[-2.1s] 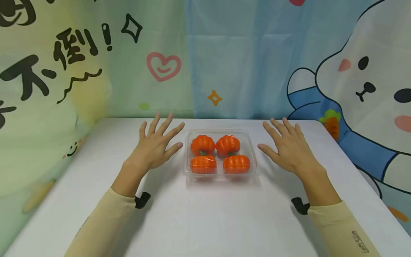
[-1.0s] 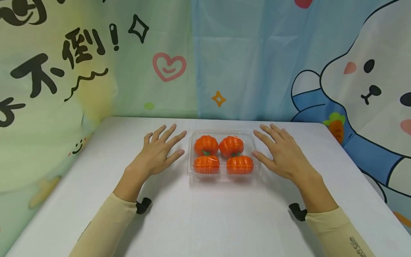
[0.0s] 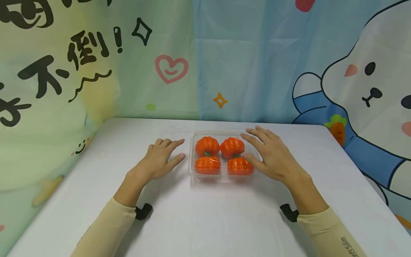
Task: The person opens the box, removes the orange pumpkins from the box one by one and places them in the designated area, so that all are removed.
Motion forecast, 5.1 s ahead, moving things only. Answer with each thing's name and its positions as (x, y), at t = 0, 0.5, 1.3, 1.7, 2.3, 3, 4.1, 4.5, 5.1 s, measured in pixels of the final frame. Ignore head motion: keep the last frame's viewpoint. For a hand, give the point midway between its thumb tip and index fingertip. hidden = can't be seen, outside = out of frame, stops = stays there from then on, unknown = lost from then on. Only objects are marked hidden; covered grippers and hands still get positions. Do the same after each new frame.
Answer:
left hand: (191, 147) (189, 155) (189, 167) (190, 166) (192, 168) (193, 171) (192, 171) (193, 171) (192, 168)
right hand: (247, 145) (234, 152) (227, 158) (223, 161) (217, 167) (210, 172) (212, 173) (216, 172) (212, 168)

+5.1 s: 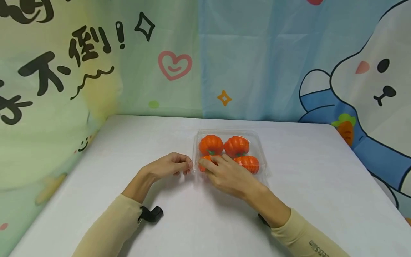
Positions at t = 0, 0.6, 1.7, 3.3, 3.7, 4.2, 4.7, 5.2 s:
clear plastic clamshell box: (230, 156) (232, 154) (232, 150) (233, 149) (227, 144) stops
right hand: (216, 169) (217, 166) (218, 164) (217, 153) (215, 152) (236, 155) (248, 156) (254, 157)

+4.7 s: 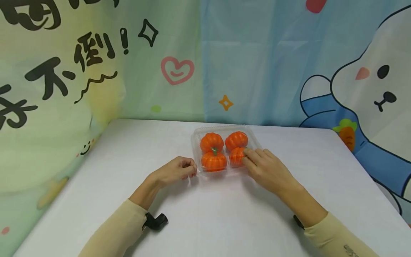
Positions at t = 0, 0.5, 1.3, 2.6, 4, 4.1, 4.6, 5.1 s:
left hand: (201, 171) (201, 169) (203, 171) (200, 173) (197, 175) stops
right hand: (250, 160) (256, 161) (257, 158) (272, 117) (259, 123) (260, 124) (257, 131) (255, 137)

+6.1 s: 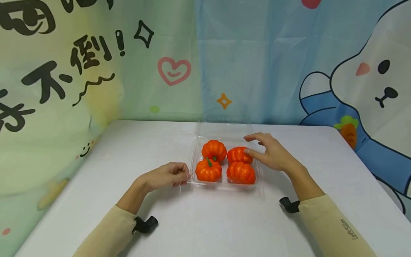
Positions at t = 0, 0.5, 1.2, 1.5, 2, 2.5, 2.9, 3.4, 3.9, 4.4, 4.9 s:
small orange pumpkin: (240, 156) (240, 155) (240, 154) (245, 142) (250, 139) (255, 138) (258, 136) (262, 131) (267, 127) (272, 129) (278, 132)
right hand: (249, 145) (249, 149) (249, 151) (254, 141) (259, 138) (264, 131) (266, 132) (268, 132) (273, 128) (276, 130) (283, 133)

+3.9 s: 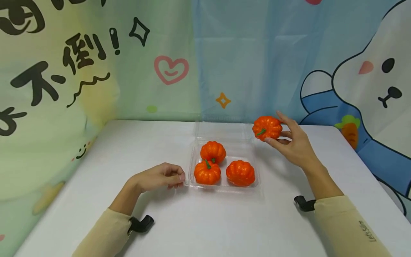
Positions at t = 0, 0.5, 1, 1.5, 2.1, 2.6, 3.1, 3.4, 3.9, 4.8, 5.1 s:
small orange pumpkin: (267, 128) (272, 130) (278, 133) (282, 133) (286, 136) stops
right hand: (273, 128) (276, 130) (283, 133) (288, 132) (293, 133) (295, 134) (295, 133) (285, 134) (275, 137) (257, 155) (252, 160)

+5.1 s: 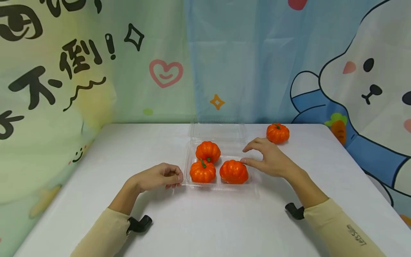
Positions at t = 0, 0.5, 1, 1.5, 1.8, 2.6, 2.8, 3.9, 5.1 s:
small orange pumpkin: (234, 172) (231, 174) (229, 173) (229, 172) (229, 171) (230, 163) (232, 158) (251, 141) (276, 140)
right hand: (246, 157) (243, 163) (239, 168) (237, 169) (236, 168) (238, 163) (240, 160) (260, 144) (284, 141)

